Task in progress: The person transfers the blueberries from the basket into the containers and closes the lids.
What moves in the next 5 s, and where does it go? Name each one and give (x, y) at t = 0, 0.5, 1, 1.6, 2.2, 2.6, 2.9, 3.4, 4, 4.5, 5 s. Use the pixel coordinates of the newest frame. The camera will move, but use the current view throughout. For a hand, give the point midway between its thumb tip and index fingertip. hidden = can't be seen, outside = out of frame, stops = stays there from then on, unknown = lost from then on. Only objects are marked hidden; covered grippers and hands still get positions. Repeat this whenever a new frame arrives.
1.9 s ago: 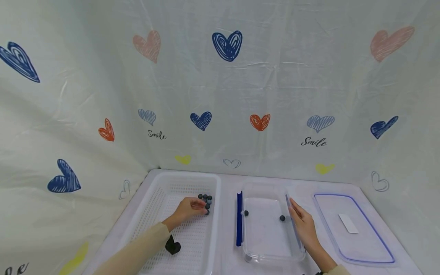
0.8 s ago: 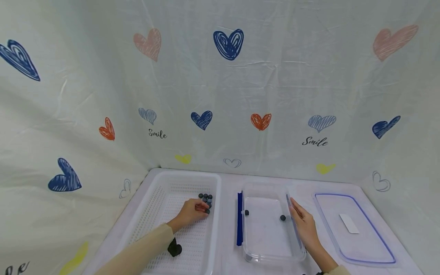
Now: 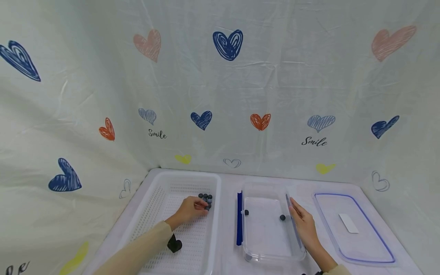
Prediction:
dark blueberry: (207, 209) (204, 196) (204, 187) (216, 183) (235, 182) (248, 185) (253, 188) (258, 191) (281, 241) stops
left hand: (205, 212) (200, 200) (201, 189) (212, 185) (231, 185) (244, 188) (249, 191) (254, 195) (251, 193) (235, 185) (219, 188)

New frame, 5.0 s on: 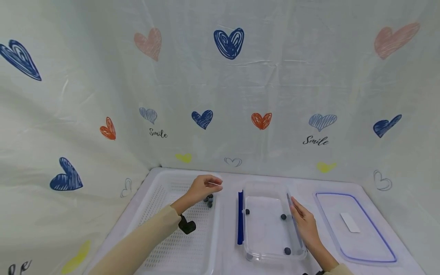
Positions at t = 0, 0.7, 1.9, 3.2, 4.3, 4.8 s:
dark blueberry: (210, 205) (210, 205) (210, 204) (210, 202) (210, 190) (221, 187)
left hand: (220, 187) (206, 198) (207, 207) (207, 206) (207, 192) (218, 188)

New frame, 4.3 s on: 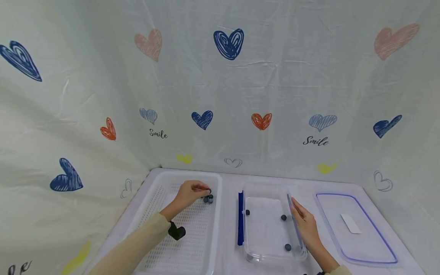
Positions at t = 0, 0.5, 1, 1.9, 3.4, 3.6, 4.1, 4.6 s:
dark blueberry: (210, 191) (222, 188) (236, 188) (255, 196) (285, 222) stops
left hand: (207, 192) (218, 189) (234, 189) (253, 198) (242, 188) (237, 186) (224, 181) (208, 181)

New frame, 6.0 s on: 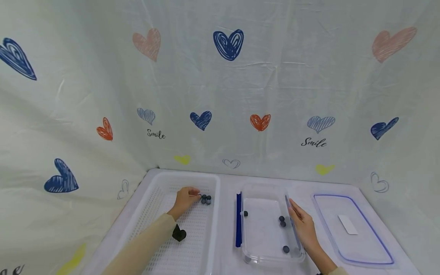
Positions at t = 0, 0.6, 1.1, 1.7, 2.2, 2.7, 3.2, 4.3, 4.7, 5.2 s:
dark blueberry: (199, 196) (200, 196) (200, 196) (197, 193) (195, 187) (198, 185) (207, 183) (244, 186) (250, 188) (256, 193)
left hand: (197, 196) (197, 198) (197, 199) (194, 196) (191, 190) (194, 187) (205, 186) (242, 188) (248, 190) (254, 195)

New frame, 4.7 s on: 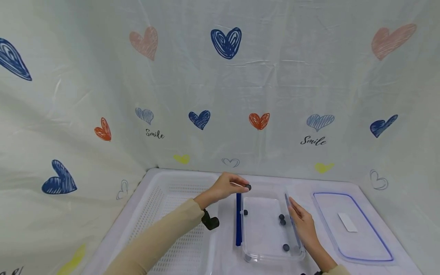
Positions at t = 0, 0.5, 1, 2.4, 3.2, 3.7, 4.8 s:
dark blueberry: (249, 187) (255, 192) (258, 196) (276, 215) stops
left hand: (247, 189) (254, 194) (257, 198) (228, 181) (207, 186) (199, 195) (200, 202)

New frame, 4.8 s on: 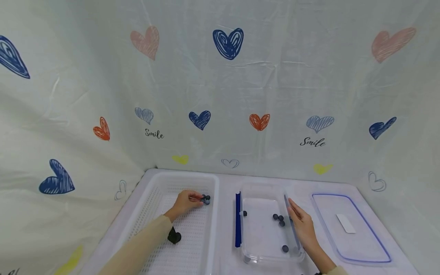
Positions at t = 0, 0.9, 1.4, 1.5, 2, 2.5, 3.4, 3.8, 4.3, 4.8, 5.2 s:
dark blueberry: (203, 200) (202, 199) (198, 195) (198, 194) (202, 188) (214, 184) (235, 184) (245, 187) (254, 192) (263, 215) (263, 215)
left hand: (200, 203) (199, 202) (195, 197) (195, 195) (198, 190) (210, 186) (231, 186) (242, 188) (251, 195) (252, 197) (250, 192)

